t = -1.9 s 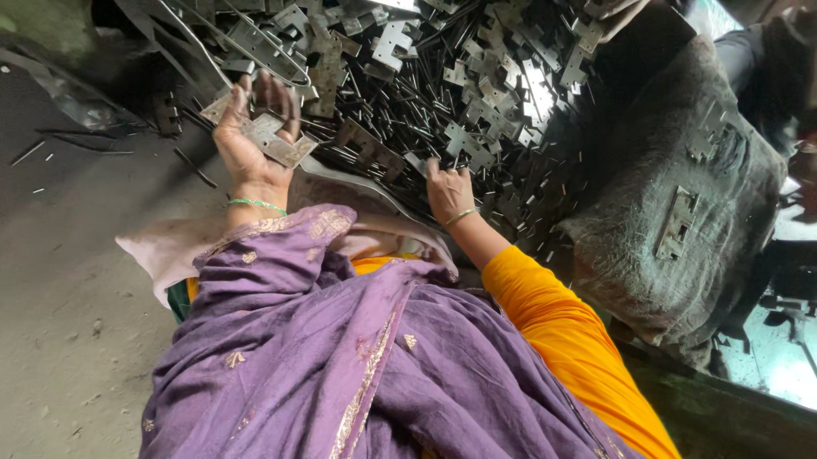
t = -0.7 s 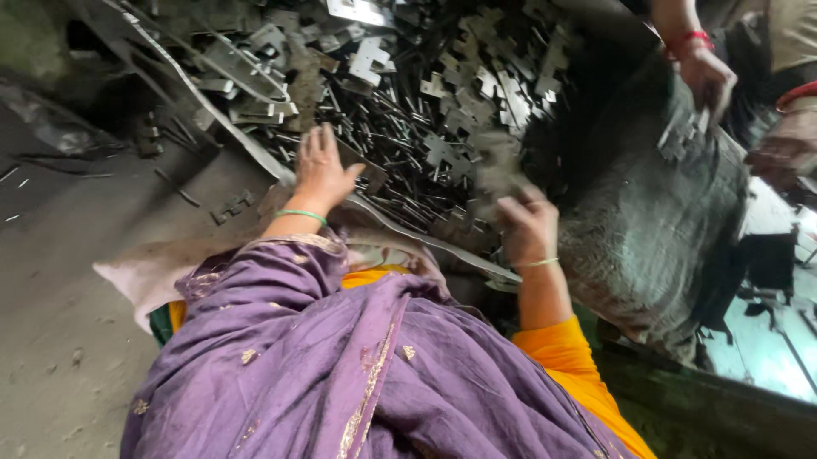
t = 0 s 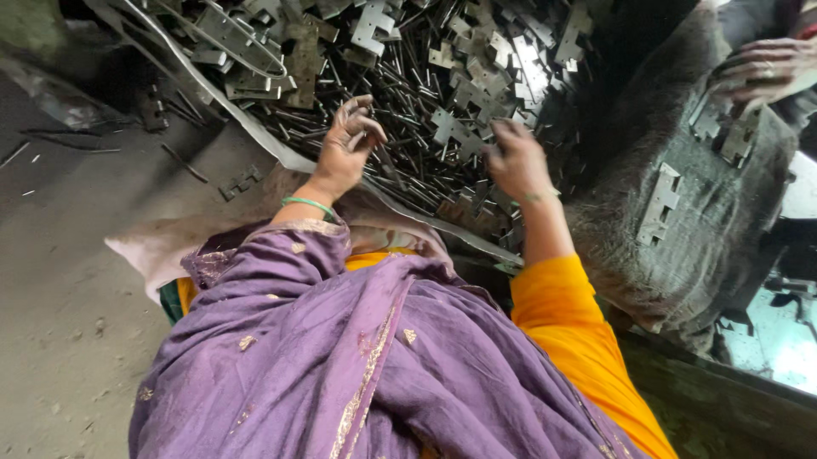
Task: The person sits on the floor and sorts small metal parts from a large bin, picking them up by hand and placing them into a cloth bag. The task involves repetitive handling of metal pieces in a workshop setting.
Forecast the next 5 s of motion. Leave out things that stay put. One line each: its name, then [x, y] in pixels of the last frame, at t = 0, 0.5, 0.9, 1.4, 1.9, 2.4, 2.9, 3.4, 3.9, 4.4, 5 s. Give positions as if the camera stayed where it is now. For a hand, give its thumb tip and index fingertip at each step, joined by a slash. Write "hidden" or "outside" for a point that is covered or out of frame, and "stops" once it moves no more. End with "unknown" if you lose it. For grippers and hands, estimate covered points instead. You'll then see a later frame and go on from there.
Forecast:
notched steel hinge plate: [357, 130] [356, 120] [376, 172] [302, 111] [371, 178] [440, 179] [467, 197] [518, 180] [655, 188] [655, 209] [655, 209]
notched steel hinge plate: [456, 133] [447, 136] [491, 157] [480, 154] [405, 164] [443, 183] [468, 200] [521, 183] [658, 191] [659, 211] [659, 211]
notched steel hinge plate: hidden hidden hidden hidden hidden hidden hidden hidden hidden [268, 96] [317, 101]
notched steel hinge plate: hidden hidden hidden hidden hidden hidden hidden hidden hidden [467, 86] [483, 149]
left hand: [381, 141]/[384, 133] [371, 129]/[372, 114] [382, 167]/[383, 172] [334, 110]/[332, 105] [362, 154]/[389, 151] [393, 166]/[376, 125] [271, 120]/[249, 83] [282, 118]/[268, 97] [390, 170]/[386, 173] [299, 80]/[305, 74] [340, 115]/[341, 119]
right hand: [489, 149]/[496, 123] [440, 141]/[453, 134] [515, 168]/[518, 167] [478, 173]/[484, 146] [419, 194]/[417, 149] [453, 199]/[457, 169] [477, 213]/[480, 189] [522, 211]/[528, 188] [639, 192]/[654, 173] [465, 121]/[470, 81] [484, 143]/[479, 146]

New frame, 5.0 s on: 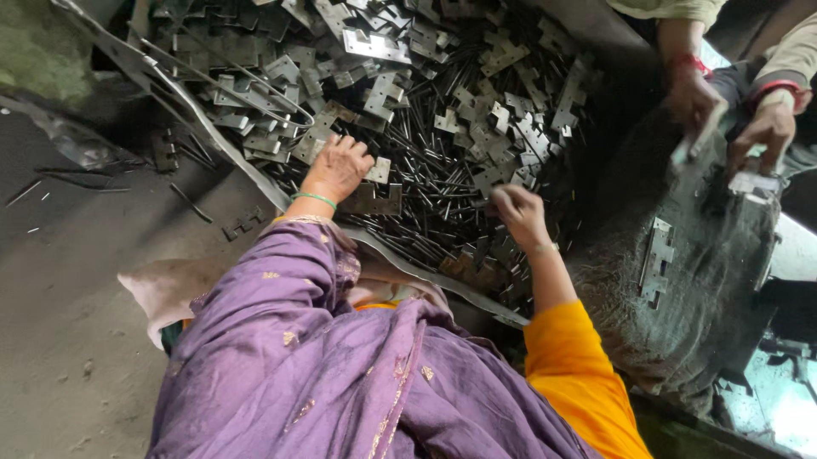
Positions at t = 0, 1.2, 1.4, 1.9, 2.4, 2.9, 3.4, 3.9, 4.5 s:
notched steel hinge plate: [345, 156] [414, 161] [404, 149] [396, 228] [569, 211] [665, 265] [665, 265] [665, 265] hidden
notched steel hinge plate: [498, 201] [526, 235] [519, 232] [470, 222] [572, 214] [667, 268] [667, 268] [667, 268] hidden
tarnished notched hinge plate: [374, 200] [374, 200] [374, 200] [374, 200] [377, 210] [379, 217] [384, 222] [368, 194] [355, 215]
notched steel hinge plate: hidden hidden hidden hidden hidden hidden [469, 274] [478, 272] [461, 217]
left hand: [360, 163]/[361, 166] [404, 160]/[412, 156] [399, 150]/[400, 146] [393, 193]/[415, 186] [384, 215]/[361, 176] [359, 217]/[321, 189] [373, 202]/[373, 192] [344, 194]/[353, 186] [360, 214]/[360, 216]
right hand: [496, 193]/[492, 195] [524, 257]/[534, 226] [520, 250]/[525, 227] [467, 246]/[472, 213] [578, 235]/[582, 214] [591, 235]/[603, 217] [483, 278]/[470, 252] [488, 286]/[477, 258] [497, 230]/[477, 212]

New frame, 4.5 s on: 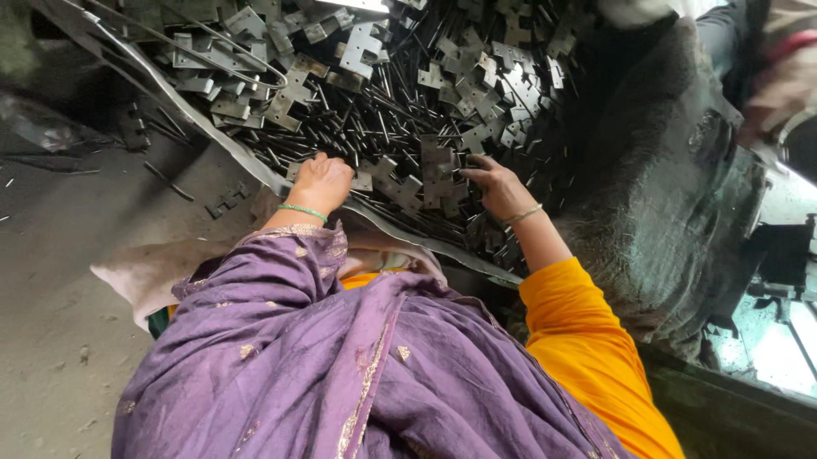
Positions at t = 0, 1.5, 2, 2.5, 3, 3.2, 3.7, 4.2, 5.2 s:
tarnished notched hinge plate: [332, 176] [539, 171] [650, 204] [654, 214] hidden hidden hidden hidden hidden
notched steel hinge plate: [440, 172] [542, 175] [653, 207] [657, 216] hidden hidden hidden hidden hidden
notched steel hinge plate: hidden [287, 105] [314, 126] [323, 148] [302, 105] [323, 141] [307, 134] [302, 161] [352, 164]
notched steel hinge plate: hidden [445, 191] [445, 191] [437, 173] [473, 222] [482, 221] [486, 179] [453, 181] [386, 157]
left hand: [340, 179]/[340, 181] [303, 138]/[306, 126] [327, 173]/[316, 164] [306, 169]/[312, 146] [319, 116]/[328, 109] [308, 144]/[308, 144] [290, 146]/[294, 134] [309, 159]/[309, 160] [361, 185]/[383, 159]
right hand: [480, 186]/[459, 168] [549, 193]/[548, 168] [611, 197]/[627, 176] [438, 185]/[431, 152] [477, 227]/[469, 206] [490, 228]/[481, 210] [509, 195]/[513, 177] [476, 199]/[473, 178] [404, 186]/[402, 149]

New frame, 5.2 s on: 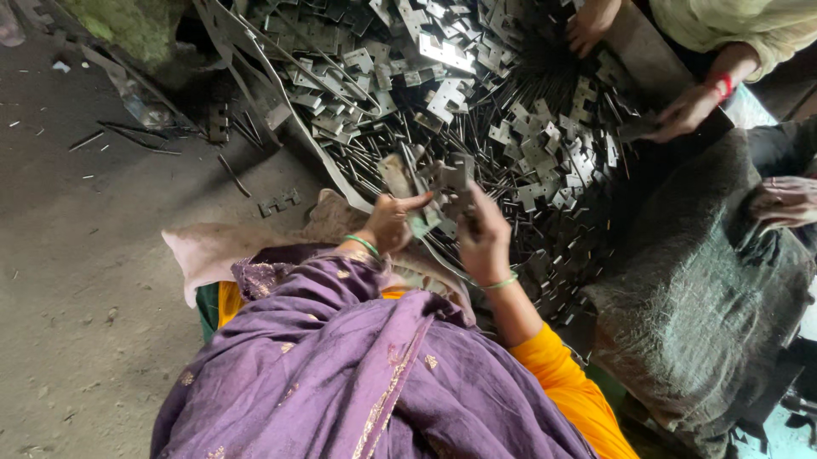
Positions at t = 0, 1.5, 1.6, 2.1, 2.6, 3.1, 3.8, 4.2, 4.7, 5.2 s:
notched steel hinge plate: [408, 191] [689, 302] hidden hidden hidden hidden hidden hidden hidden hidden
notched steel hinge plate: [457, 185] [691, 305] hidden hidden hidden hidden hidden hidden hidden hidden
notched steel hinge plate: hidden [432, 204] [432, 203] [430, 208] [489, 187] [517, 215] [510, 214] [595, 259] [698, 315] [698, 315]
notched steel hinge plate: hidden [381, 172] [380, 171] [374, 161] [291, 140] [323, 175] [509, 211] [595, 258] [696, 312] [696, 312]
notched steel hinge plate: hidden hidden hidden hidden hidden hidden hidden hidden [368, 160] [349, 165]
left hand: [416, 209]/[441, 191] [385, 195]/[375, 193] [389, 193]/[374, 186] [367, 181]/[350, 149] [326, 174]/[310, 140] [331, 160]/[340, 144] [457, 236]/[449, 185] [354, 150]/[347, 131] [406, 208]/[393, 187] [365, 149]/[363, 135]
right hand: [459, 217]/[466, 184] [451, 221]/[446, 201] [449, 219]/[448, 209] [448, 221]/[440, 205] [512, 205]/[497, 178] [515, 246]/[518, 217] [522, 229]/[525, 208] [697, 305]/[739, 288] [586, 224]/[590, 206] [512, 170]/[522, 147]

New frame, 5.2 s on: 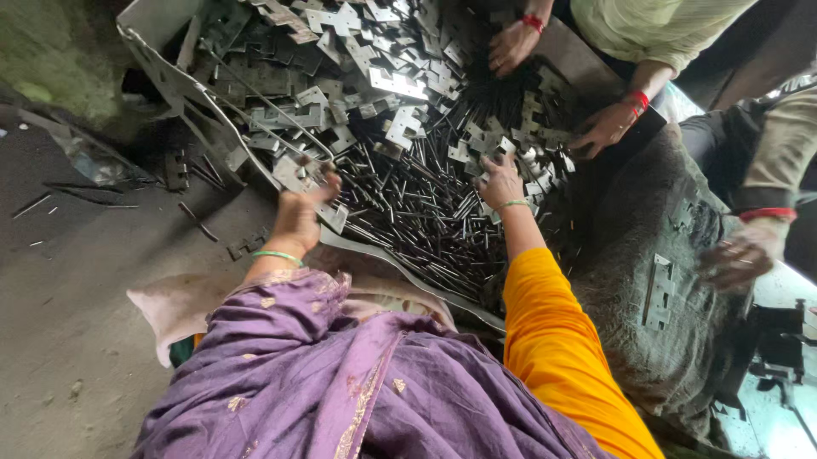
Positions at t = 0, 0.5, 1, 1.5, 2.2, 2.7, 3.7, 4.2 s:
long metal tongs: [281, 121] [281, 121] [281, 121] [281, 121] hidden hidden [261, 97] [262, 97]
notched steel hinge plate: [310, 194] [380, 200] [369, 185] [314, 177] [374, 232] [644, 276] hidden hidden
notched steel hinge plate: [492, 166] [489, 152] [487, 138] [462, 209] [382, 237] [646, 279] hidden hidden
left hand: [324, 177]/[321, 163] [367, 201]/[367, 193] [353, 191]/[351, 186] [299, 154]/[314, 160] [354, 205]/[384, 212] [385, 223]/[374, 195] [332, 196]/[336, 188] [339, 196]/[341, 192]
right hand: [474, 177]/[481, 154] [449, 141]/[444, 121] [490, 144]/[476, 131] [462, 186]/[460, 171] [390, 264]/[380, 231] [636, 273]/[647, 256] [307, 151]/[302, 117] [316, 122]/[313, 105]

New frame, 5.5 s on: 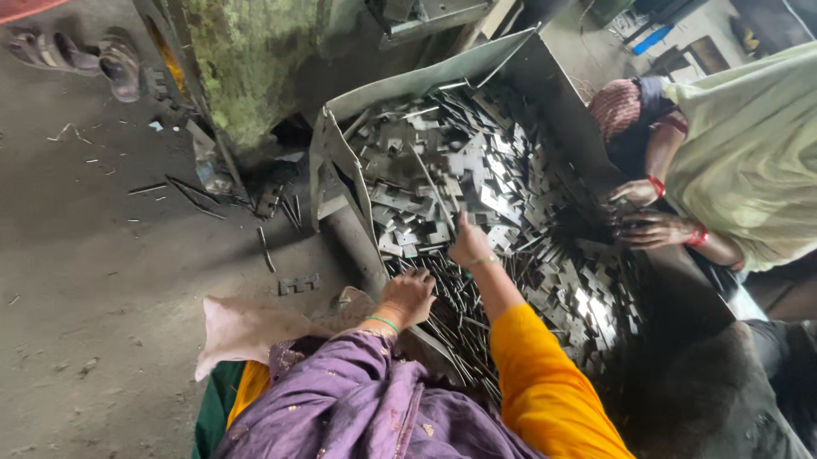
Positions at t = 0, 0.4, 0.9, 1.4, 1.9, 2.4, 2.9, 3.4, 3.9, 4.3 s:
long metal tongs: [437, 191] [467, 258] [494, 271] [625, 401] [619, 359] [595, 386] [573, 416] [567, 407] [581, 326] [595, 408]
left hand: [433, 301]/[430, 285] [441, 310]/[430, 295] [441, 313]/[432, 298] [430, 302]/[421, 293] [427, 295]/[419, 289] [430, 294]/[420, 290] [429, 294]/[419, 289] [425, 296]/[416, 288] [422, 294]/[417, 282] [421, 289]/[417, 278]
right hand: [461, 246]/[467, 209] [494, 320]/[500, 275] [496, 337]/[517, 304] [579, 404]/[583, 411] [576, 367]/[576, 373] [557, 419]/[563, 413] outside outside/[581, 446] [565, 343]/[585, 334] outside/[605, 441]

